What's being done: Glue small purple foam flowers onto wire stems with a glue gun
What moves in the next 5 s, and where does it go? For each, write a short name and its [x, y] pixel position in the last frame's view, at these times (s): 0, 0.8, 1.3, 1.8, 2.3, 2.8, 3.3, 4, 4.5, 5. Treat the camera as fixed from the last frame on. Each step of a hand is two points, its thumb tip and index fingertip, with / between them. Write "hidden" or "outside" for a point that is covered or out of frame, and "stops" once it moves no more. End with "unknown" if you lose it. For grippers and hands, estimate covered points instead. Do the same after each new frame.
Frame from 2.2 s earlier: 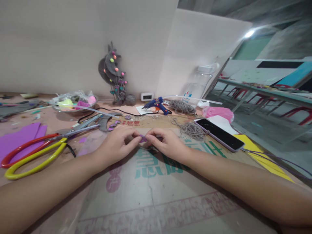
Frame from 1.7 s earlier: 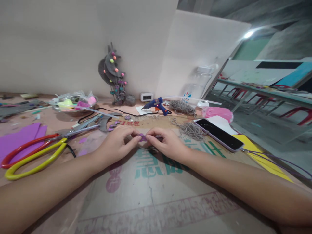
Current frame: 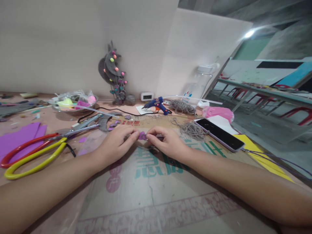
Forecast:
left hand: [140, 135]/[138, 141] [140, 135]/[139, 140] [140, 138]/[139, 141] [141, 138]/[140, 141] [140, 136]/[139, 142] [140, 138]/[139, 142] [137, 133]/[141, 129] [134, 135]/[139, 132] stops

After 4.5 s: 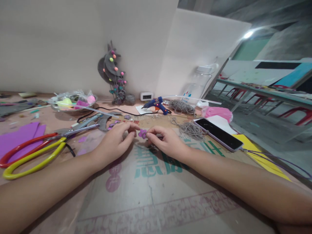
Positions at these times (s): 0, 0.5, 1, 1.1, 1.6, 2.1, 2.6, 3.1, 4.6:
left hand: [134, 133]/[139, 131] [135, 135]/[139, 133] [134, 135]/[139, 132] [134, 135]/[139, 132] [134, 137]/[138, 134] [135, 134]/[140, 130] [139, 136]/[140, 137] [138, 134]/[138, 139] [139, 134]/[140, 137]

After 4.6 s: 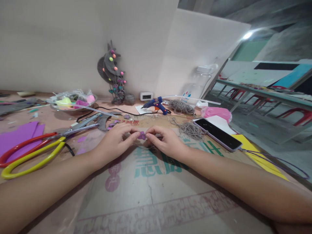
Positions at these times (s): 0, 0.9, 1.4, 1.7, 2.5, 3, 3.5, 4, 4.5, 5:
small purple foam flower: [142, 135] [143, 132] [143, 132] [143, 132] [147, 126] [147, 127] [146, 128] [145, 129] [141, 132] [137, 137]
length of grey string: hidden hidden hidden hidden hidden [138, 143] [143, 147] [149, 148] [141, 136] [145, 139]
left hand: [139, 134]/[139, 137] [139, 135]/[140, 138] [140, 136]/[141, 136] [139, 136]/[140, 137] [140, 147]/[146, 147] [119, 128]/[126, 130] [131, 138]/[130, 144] [145, 149]/[150, 148] [140, 139]/[145, 132] [142, 142]/[144, 126]
right hand: [147, 135]/[146, 137] [148, 133]/[147, 135] [149, 132]/[148, 136] [148, 133]/[147, 136] [152, 127]/[151, 131] [151, 126]/[150, 130] [151, 128]/[151, 132] [149, 129]/[148, 132] [146, 141]/[143, 127] [147, 136]/[143, 140]

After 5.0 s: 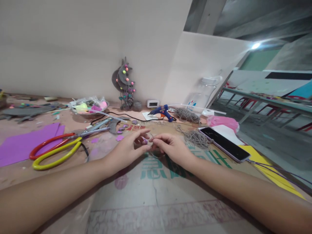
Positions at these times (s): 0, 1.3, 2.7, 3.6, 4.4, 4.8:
length of grey string: [152, 143] [153, 136] hidden [157, 140] [152, 133] [154, 133]
small pink thread snips: hidden [161, 145] hidden hidden [160, 133] [160, 133]
left hand: [149, 146]/[152, 131] [151, 141]/[150, 145] [152, 144]/[153, 146] [143, 143]/[144, 141] [141, 136]/[143, 139] [142, 135]/[143, 139]
right hand: [153, 141]/[150, 144] [162, 146]/[158, 142] [153, 140]/[150, 142] [160, 140]/[152, 134] [159, 136]/[156, 138] [159, 138]/[155, 137]

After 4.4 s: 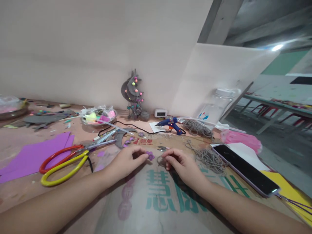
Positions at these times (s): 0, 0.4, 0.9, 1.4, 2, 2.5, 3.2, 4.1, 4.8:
small purple foam flower: [150, 155] [150, 156] [150, 157] [151, 158] [149, 155] [148, 155] [149, 153] [150, 157] [157, 174]
blue hot glue gun: [170, 123] [170, 123] [170, 123] [170, 124] [173, 122] [182, 141] [179, 154] [177, 154] [177, 154]
length of grey string: [160, 159] [162, 161] [171, 182] [171, 182] [171, 182] [171, 182] [171, 182] [171, 182] hidden
left hand: [148, 155]/[150, 159] [148, 155]/[149, 159] [150, 158]/[149, 158] [149, 159]/[149, 158] [148, 155]/[147, 158] [148, 155]/[146, 157] [148, 156]/[151, 146] [148, 157]/[147, 156] [151, 179]/[153, 171]
right hand: [167, 157]/[163, 159] [167, 160]/[162, 157] [179, 147]/[176, 140] [178, 134]/[178, 124] [173, 128]/[175, 128] [176, 149]/[173, 148] [172, 159]/[171, 157] [172, 161]/[169, 159] [172, 160]/[168, 160]

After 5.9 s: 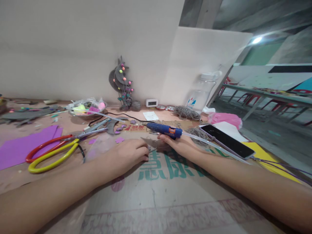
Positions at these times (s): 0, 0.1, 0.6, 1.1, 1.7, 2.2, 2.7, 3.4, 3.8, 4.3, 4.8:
small purple foam flower: hidden hidden [143, 140] [134, 127] [135, 127] [139, 130] [145, 139] [141, 136] [139, 133] stops
blue hot glue gun: [164, 130] [164, 129] [170, 128] [164, 131] [173, 129] [169, 129] [168, 131] [170, 131] [166, 134] [164, 135] [164, 136]
left hand: [147, 157]/[147, 158] [146, 153]/[147, 155] [140, 140]/[141, 143] [133, 125]/[133, 129] [135, 127]/[134, 128] [137, 130]/[135, 137] [141, 139]/[145, 133] [140, 137]/[139, 139] [140, 134]/[136, 137] stops
right hand: [160, 135]/[160, 137] [160, 135]/[160, 137] [164, 132]/[162, 134] [162, 136]/[159, 136] [166, 134]/[164, 132] [163, 134]/[165, 141] [161, 135]/[160, 133] [162, 136]/[160, 135] [160, 139]/[161, 141] [158, 141]/[165, 142] [158, 142]/[158, 138]

